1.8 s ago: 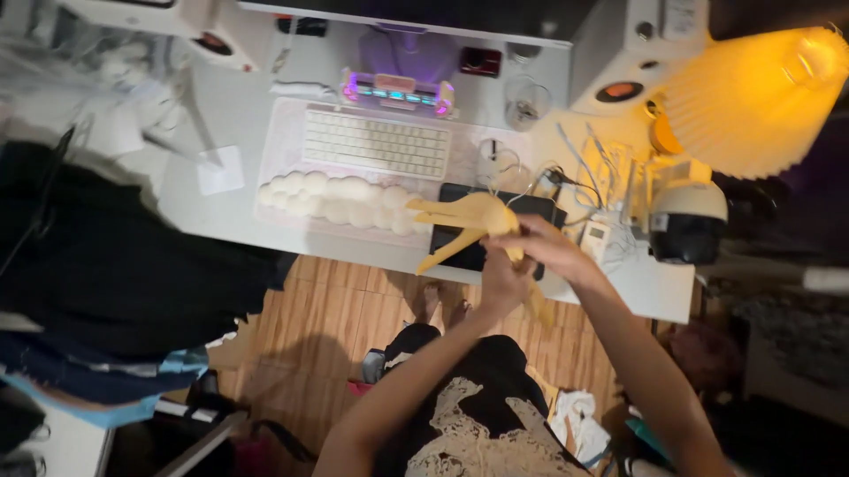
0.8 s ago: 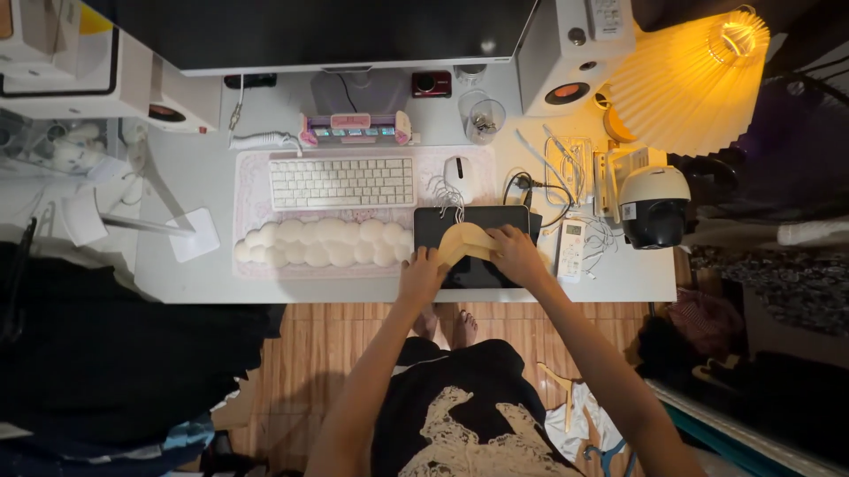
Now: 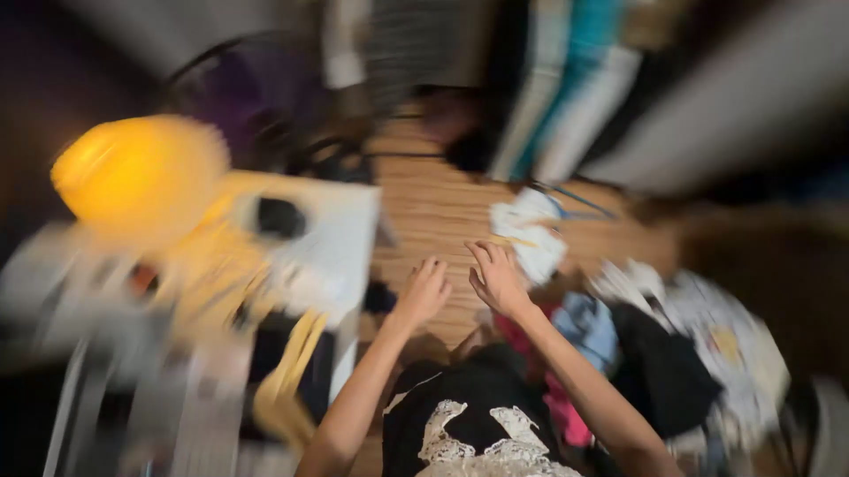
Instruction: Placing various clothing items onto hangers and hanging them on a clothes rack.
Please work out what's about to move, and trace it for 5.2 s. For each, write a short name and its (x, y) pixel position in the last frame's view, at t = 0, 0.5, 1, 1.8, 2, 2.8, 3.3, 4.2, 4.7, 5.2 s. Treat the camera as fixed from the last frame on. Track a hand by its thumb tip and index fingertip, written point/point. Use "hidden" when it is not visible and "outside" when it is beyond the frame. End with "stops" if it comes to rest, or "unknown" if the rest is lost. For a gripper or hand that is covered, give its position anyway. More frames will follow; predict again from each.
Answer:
loose black garment: (659, 374) (659, 374) (647, 338) (725, 289) (770, 316) (819, 330) stops
white cartoon-print garment: (716, 338) (716, 338) (716, 338) (839, 386) outside outside outside (838, 406) outside outside
pink plastic hanger: hidden (702, 449) (702, 449) (793, 476) outside outside outside outside outside (672, 407)
left hand: (448, 285)/(443, 271) (594, 304)/(612, 290) (644, 326)/(671, 341) (770, 266)/(775, 266) (822, 300)/(832, 288) (719, 382)/(718, 393) outside (729, 389)/(827, 405) outside outside
right hand: (472, 272)/(468, 242) (665, 339)/(702, 331) (671, 344)/(669, 355) (807, 470)/(801, 466) outside outside outside outside outside (672, 419)/(673, 413)

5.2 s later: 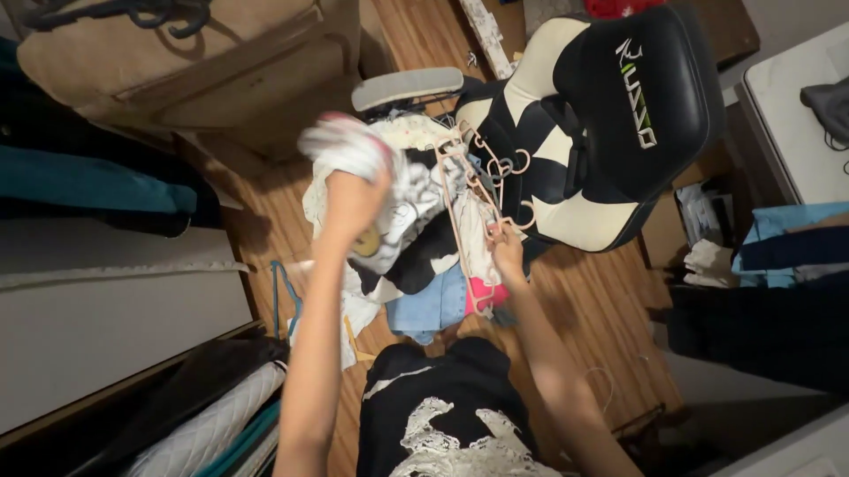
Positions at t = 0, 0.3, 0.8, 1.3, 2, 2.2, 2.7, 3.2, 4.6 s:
white cartoon-print garment: (391, 192) (401, 215) stops
pink plastic hanger: (478, 219) (479, 208) (394, 258) (345, 189) (382, 259) (365, 266) (318, 224) (410, 260) (165, 128)
gray plastic hanger: (494, 179) (496, 187) (499, 200) (547, 187) (394, 236) (379, 246) (331, 200) (413, 259) (176, 129)
pink plastic hanger: (494, 162) (494, 162) (494, 162) (494, 162) (495, 163) (500, 175) (500, 173) (410, 250) (172, 117)
bunch of black hangers: (126, 12) (126, 12) (126, 12) (126, 12) (126, 12) (126, 12) (126, 12) (126, 12) outside
left hand: (386, 168)/(380, 157) (456, 220)/(433, 169) (373, 261)/(377, 266) (334, 195)/(342, 189) (388, 268)/(393, 271) (368, 282)/(371, 283) (330, 241)/(331, 248) (398, 277)/(400, 263) (170, 131)/(172, 131)
right hand: (495, 233)/(489, 231) (518, 215)/(512, 209) (496, 229)/(503, 226) (615, 190)/(607, 181) (502, 182)/(507, 163) (496, 217)/(516, 199) (562, 168)/(547, 164) (444, 205)/(439, 203) (197, 40)/(154, 17)

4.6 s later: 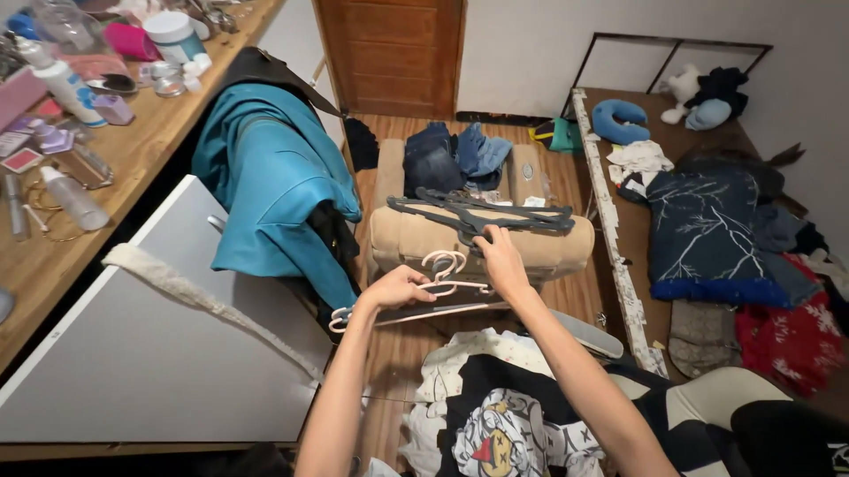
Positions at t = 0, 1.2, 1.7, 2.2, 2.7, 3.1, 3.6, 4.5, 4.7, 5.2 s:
pink plastic hanger: (431, 294) outside outside outside hidden hidden outside hidden hidden hidden
gray plastic hanger: (435, 297) outside outside outside hidden hidden outside hidden hidden hidden
pink plastic hanger: (440, 290) outside outside outside hidden hidden outside hidden hidden hidden
bunch of black hangers: (478, 216) outside outside outside hidden hidden outside hidden hidden hidden
left hand: (434, 298)/(432, 297) outside outside outside outside outside outside outside outside outside
right hand: (484, 258)/(473, 239) outside outside outside unknown

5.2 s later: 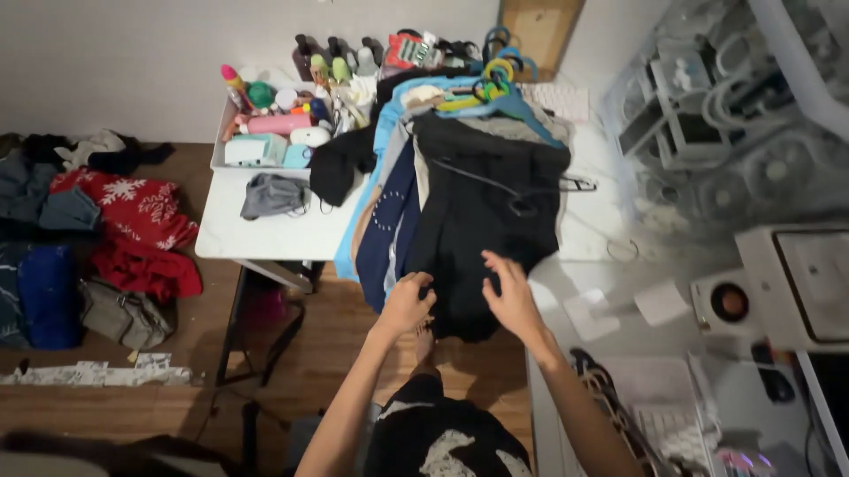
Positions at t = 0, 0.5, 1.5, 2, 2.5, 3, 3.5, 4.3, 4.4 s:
black garment on black hanger: (484, 232) (479, 226) (478, 187) (490, 195) (455, 182) (445, 183) (447, 198) (443, 215) (444, 217)
left hand: (431, 291)/(430, 279) (459, 162)/(457, 136) (492, 33)/(491, 28) (491, 124)/(485, 122) (435, 78)/(432, 77) (423, 87)/(419, 88) (408, 120)/(402, 119) (417, 132)/(411, 132) (423, 133)/(416, 134)
right hand: (484, 282)/(483, 254) (506, 160)/(502, 149) (523, 115)/(521, 116) (512, 74)/(509, 79) (498, 144)/(513, 138) (491, 113)/(508, 119) (526, 84)/(516, 87) (530, 106)/(522, 102) (516, 103)/(513, 97)

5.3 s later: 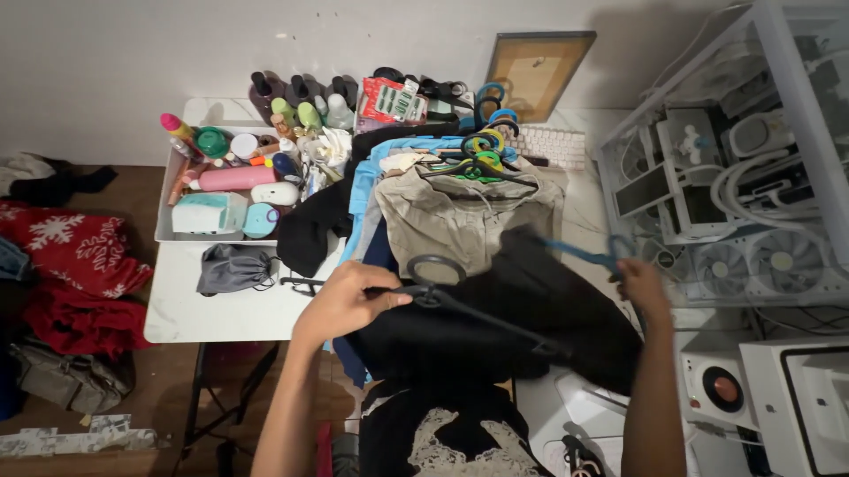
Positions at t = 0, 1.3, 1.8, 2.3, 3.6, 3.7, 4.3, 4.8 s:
black garment on black hanger: (438, 338) (436, 328) (443, 318) (448, 323) (375, 381) (358, 411) outside outside
black shorts on blue hanger: (564, 298) (568, 353) (568, 353) (568, 353) (535, 326) (535, 326) (525, 325) (561, 353)
beige shorts on black hanger: (458, 223) (496, 208) (457, 211) (441, 220) (439, 272) (433, 295) (339, 416) (425, 420)
left hand: (407, 301)/(394, 294) (415, 251)/(397, 244) (407, 202)/(371, 196) (453, 214)/(440, 183) (299, 328)/(279, 329) (264, 374)/(239, 382) outside outside
right hand: (619, 263)/(611, 266) (513, 151)/(519, 127) (480, 201)/(474, 156) (496, 213)/(495, 176) (549, 281)/(554, 269) (565, 273)/(574, 261) (564, 269)/(573, 264) (479, 327)/(490, 296)

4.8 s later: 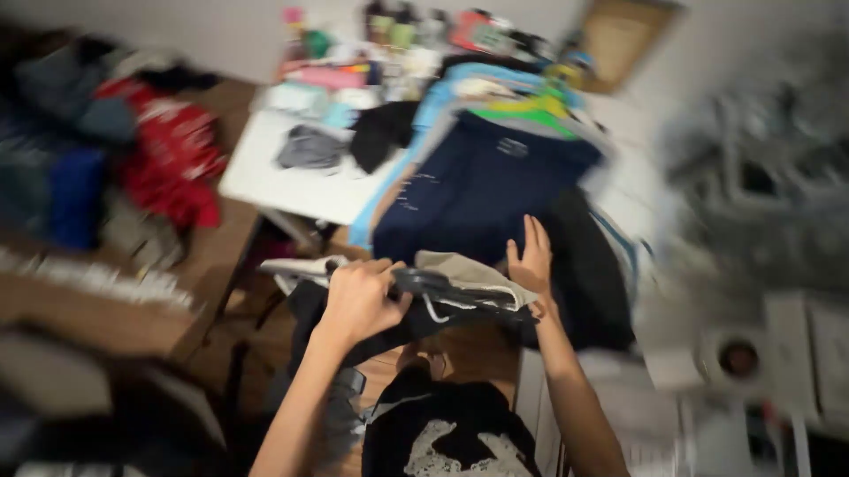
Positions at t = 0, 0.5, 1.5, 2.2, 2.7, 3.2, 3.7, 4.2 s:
black garment on black hanger: (385, 325) (488, 302) (231, 287) (465, 260) (461, 240) (470, 237) (430, 207) (367, 223)
beige shorts on black hanger: (451, 278) (540, 313) (279, 267) (529, 263) (524, 230) (530, 232) (488, 193) (391, 211)
navy top on green hanger: (484, 192) (484, 192) (484, 192) (484, 192) (501, 172) (509, 154) (476, 170) (406, 221)
left hand: (406, 291)/(395, 281) (496, 279)/(483, 269) (264, 306)/(271, 257) (476, 225)/(475, 217) (473, 203)/(481, 187) (468, 203)/(476, 180) (414, 177)/(419, 147) (332, 209)/(322, 174)
right hand: (513, 239)/(529, 214) (559, 301)/(579, 279) (525, 298)/(537, 279) (550, 213)/(550, 199) (549, 153)/(565, 122) (552, 92)/(552, 100) (464, 121)/(470, 129) (373, 178)/(381, 187)

